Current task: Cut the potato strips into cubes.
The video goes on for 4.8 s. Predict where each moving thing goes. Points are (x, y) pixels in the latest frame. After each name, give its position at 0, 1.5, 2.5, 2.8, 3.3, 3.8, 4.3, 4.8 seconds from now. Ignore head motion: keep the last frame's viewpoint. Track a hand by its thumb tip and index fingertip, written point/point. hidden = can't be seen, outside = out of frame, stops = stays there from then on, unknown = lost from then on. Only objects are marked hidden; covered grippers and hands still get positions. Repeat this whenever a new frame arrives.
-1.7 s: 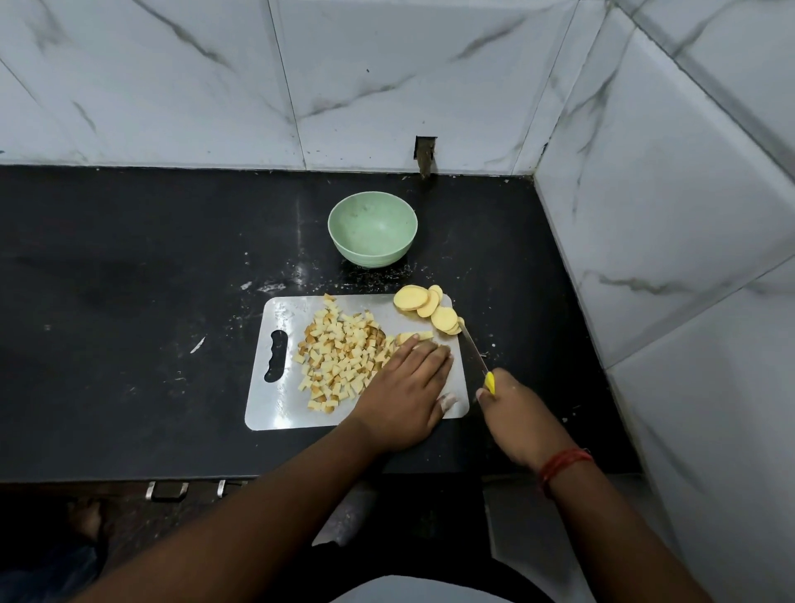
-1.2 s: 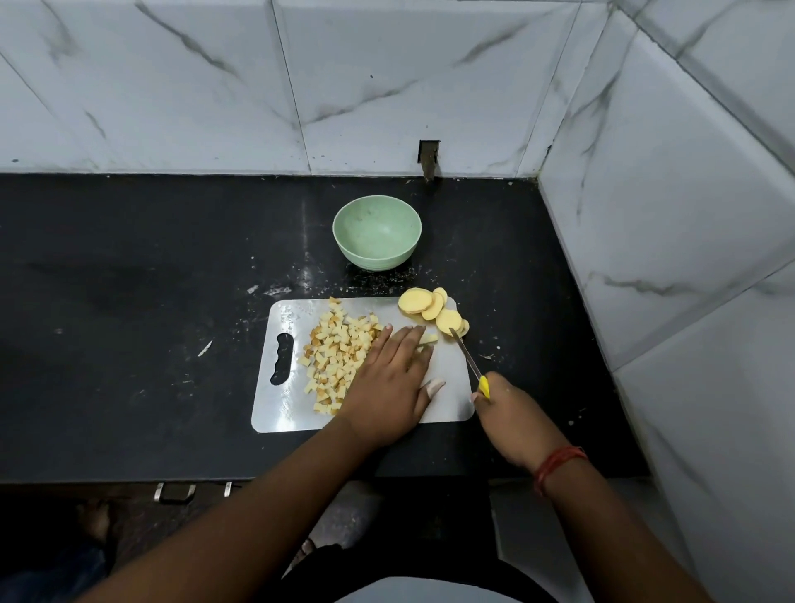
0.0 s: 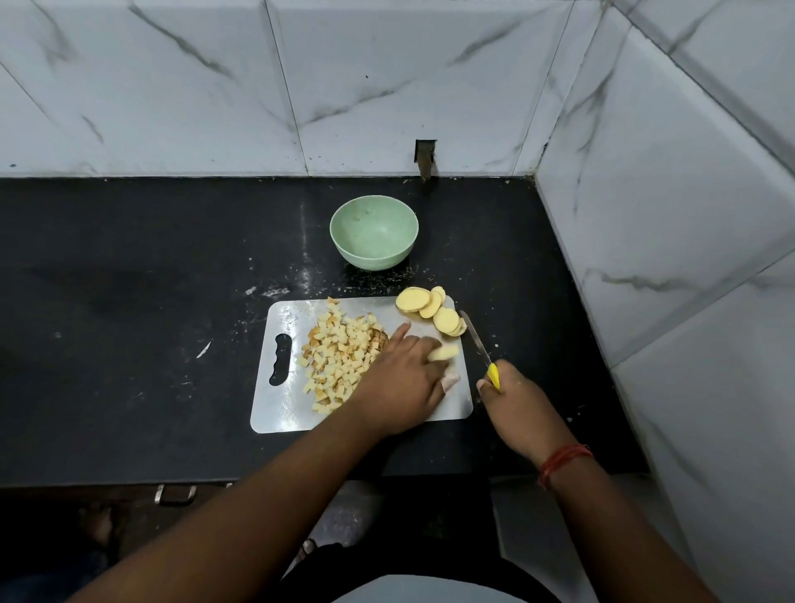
yellow-handled knife: (487, 359) (456, 344) (464, 352) (456, 374) (451, 375) (451, 382) (461, 409) (468, 411)
potato strip: hidden (447, 381) (454, 363) stops
left hand: (451, 374)/(440, 365) (438, 402)/(435, 366) (433, 408)/(429, 372) stops
right hand: (480, 379)/(490, 391) (451, 362)/(454, 372) (463, 367)/(467, 371) (459, 389)/(461, 392) (457, 406)/(464, 388) (453, 413)/(458, 400) (468, 438)/(467, 429) (472, 442)/(478, 430)

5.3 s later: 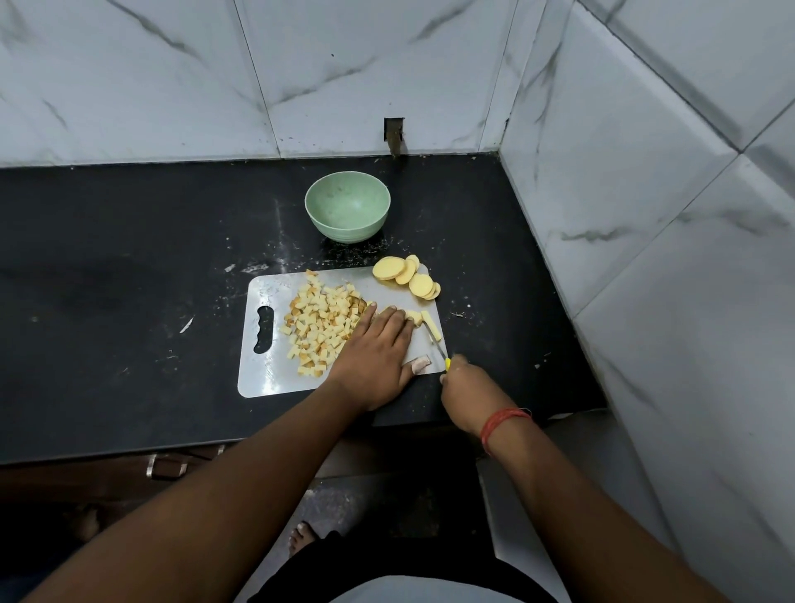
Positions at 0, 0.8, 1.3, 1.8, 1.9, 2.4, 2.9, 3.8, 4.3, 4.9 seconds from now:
yellow-handled knife: (445, 357) (431, 332) (430, 332) (428, 332) (427, 330) (432, 336) (430, 346) (437, 342) (458, 328) (458, 322)
potato strip: (412, 317) (406, 307) (407, 306) (407, 306) (407, 305) (407, 304) (406, 304) (406, 306) (396, 304) (386, 302)
left hand: (421, 356)/(403, 321) (416, 348)/(396, 315) (415, 346)/(394, 314) (412, 343)/(396, 313) (412, 342)/(396, 313) (410, 340)/(394, 312) (408, 337)/(392, 314) (404, 339)/(387, 315) (411, 337)/(401, 308) (433, 351)/(433, 323)
right hand: (447, 380)/(455, 364) (438, 356)/(441, 346) (440, 358)/(442, 346) (437, 359)/(442, 341) (436, 359)/(441, 339) (448, 365)/(447, 349) (445, 377)/(444, 357) (437, 358)/(441, 367) (455, 344)/(462, 359) (451, 337)/(457, 350)

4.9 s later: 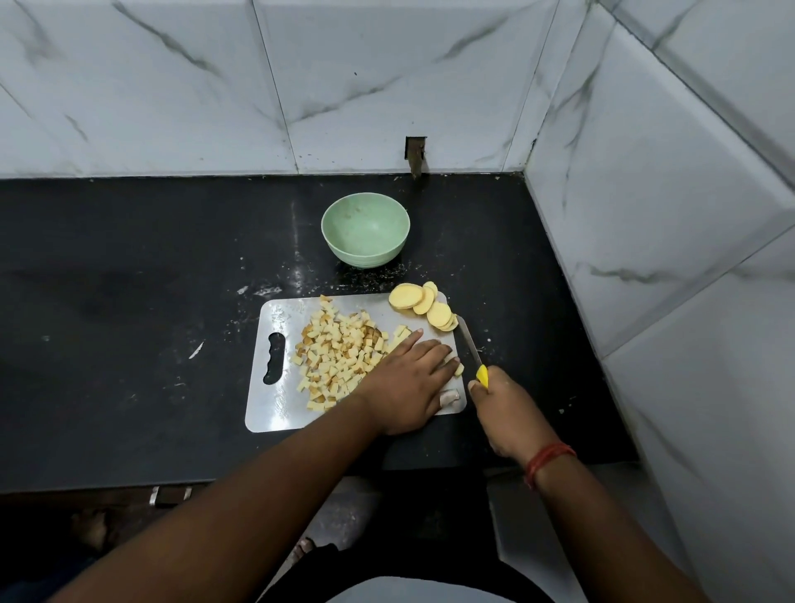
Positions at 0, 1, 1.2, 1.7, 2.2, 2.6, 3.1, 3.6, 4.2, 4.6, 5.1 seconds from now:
yellow-handled knife: (478, 362) (465, 397) (460, 385) (459, 391) (458, 393) (448, 393) (494, 358) (483, 314) (442, 306) (442, 306) (447, 316)
potato strip: (458, 368) (439, 352) (441, 351) (439, 350) (439, 349) (438, 351) hidden hidden hidden hidden hidden
large round potato slice: (439, 315) (439, 315) (439, 315) (439, 315) (439, 315) (439, 315) (439, 315) (442, 314) (424, 321) (428, 331) (433, 344)
left hand: (450, 390)/(450, 357) (436, 392)/(426, 356) (431, 393)/(422, 357) (427, 390)/(420, 356) (421, 385)/(414, 356) (420, 384)/(411, 356) (452, 382)/(441, 355) (459, 348)/(449, 321) (429, 336)/(428, 331) (429, 315)/(433, 327) (428, 348)/(432, 335)
right hand: (470, 377)/(476, 392) (473, 425)/(474, 419) (470, 411)/(469, 410) (465, 415)/(468, 414) (462, 417)/(464, 414) (458, 422)/(459, 414) (485, 377)/(493, 394) (478, 330)/(478, 336) (440, 323)/(434, 327) (438, 319)/(436, 330) (443, 331)/(440, 332)

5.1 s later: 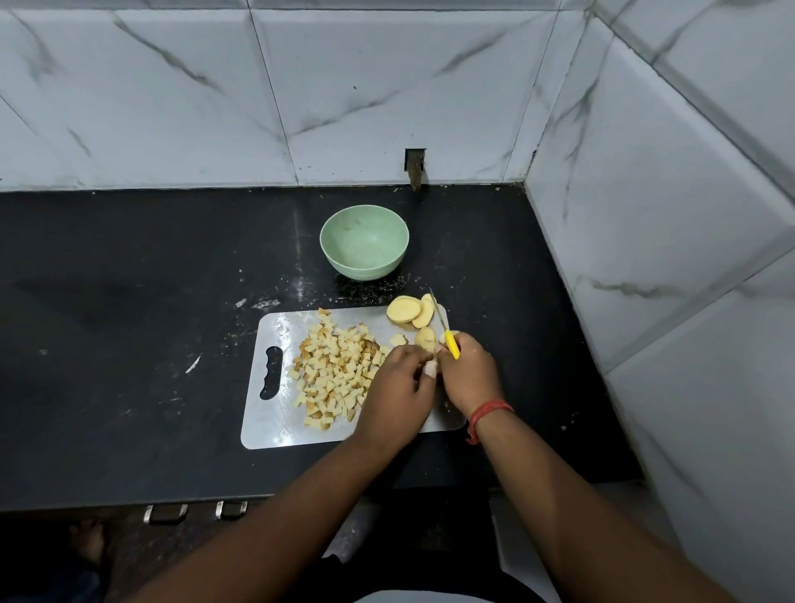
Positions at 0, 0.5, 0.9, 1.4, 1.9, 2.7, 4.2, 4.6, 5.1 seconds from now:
yellow-handled knife: (447, 331) (461, 341) (459, 390) (461, 423) (451, 397) (460, 421) (435, 343) (438, 349) (441, 339)
left hand: (428, 364)/(431, 350) (437, 411)/(439, 382) (434, 416)/(431, 382) (433, 416)/(432, 381) (430, 415)/(428, 380) (428, 414)/(432, 381) (442, 425)/(442, 387) (440, 427)/(439, 383) (441, 424)/(435, 384)
right hand: (442, 346)/(440, 347) (459, 357)/(460, 364) (462, 409)/(465, 407) (467, 459)/(469, 444) (459, 433)/(464, 417) (467, 453)/(468, 444) (442, 358)/(446, 357) (445, 369)/(443, 354) (458, 357)/(451, 350)

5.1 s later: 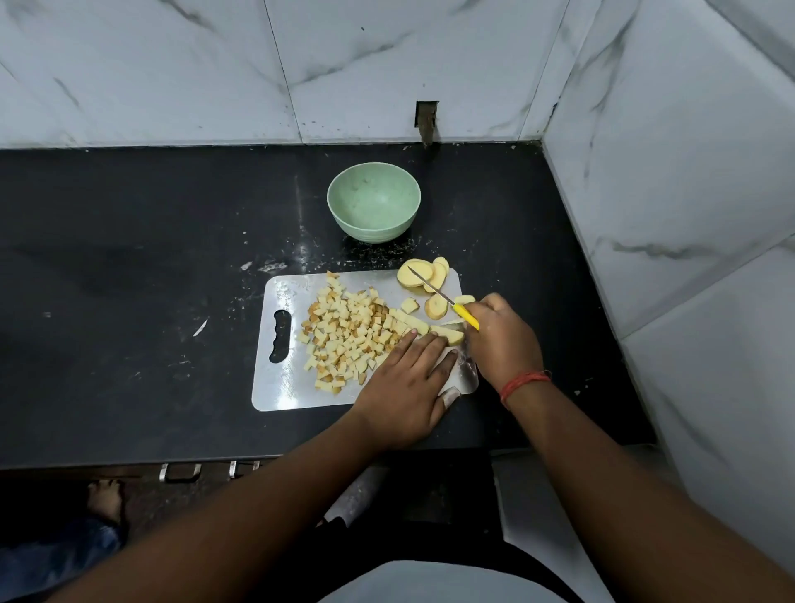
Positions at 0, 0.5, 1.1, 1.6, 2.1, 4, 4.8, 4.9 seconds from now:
yellow-handled knife: (452, 303) (445, 311) (452, 313) (478, 348) (469, 364) (466, 383) (516, 336) (514, 329)
left hand: (452, 387)/(446, 349) (451, 385)/(444, 340) (462, 385)/(449, 338) (454, 381)/(444, 337) (449, 373)/(445, 335) (437, 369)/(426, 339) (466, 354)/(446, 339) (482, 344)/(469, 317)
right hand: (470, 322)/(463, 315) (469, 331)/(452, 318) (470, 330)/(457, 320) (479, 367)/(481, 367) (474, 395)/(475, 386) (475, 407)/(473, 403) (508, 361)/(515, 376) (505, 354)/(513, 367)

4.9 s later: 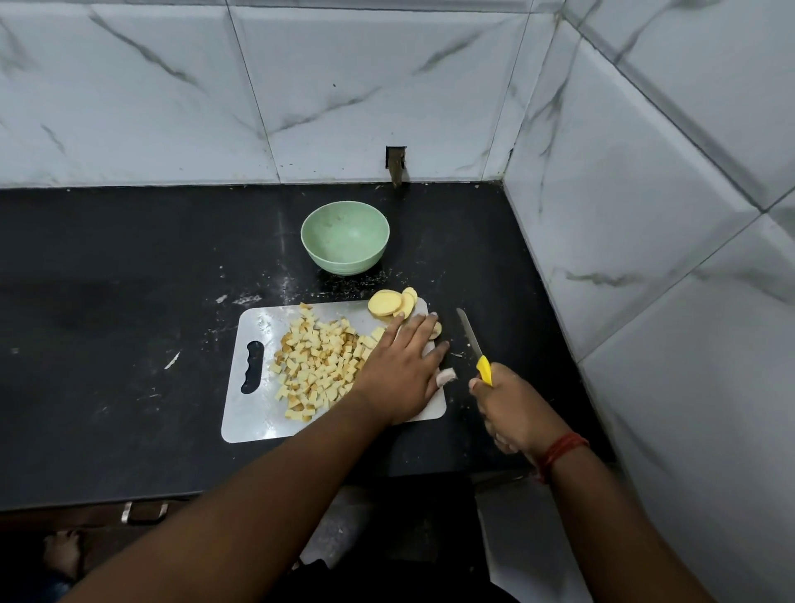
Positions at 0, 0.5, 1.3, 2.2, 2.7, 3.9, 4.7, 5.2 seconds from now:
yellow-handled knife: (478, 353) (471, 350) (447, 381) (451, 405) (432, 330) (444, 328) (445, 379) (453, 405)
small potato end piece: (436, 329) (432, 342) (426, 363) (426, 361) (426, 359) stops
left hand: (449, 369)/(438, 343) (437, 383)/(427, 358) (421, 393)/(415, 364) (422, 396)/(418, 368) (419, 395)/(416, 364) (422, 394)/(418, 357) stops
right hand: (470, 377)/(478, 390) (465, 375)/(470, 386) (454, 409)/(460, 397) (448, 451)/(451, 458) (428, 358)/(438, 353) (440, 345)/(442, 341) (447, 396)/(454, 399) (455, 427)/(463, 435)

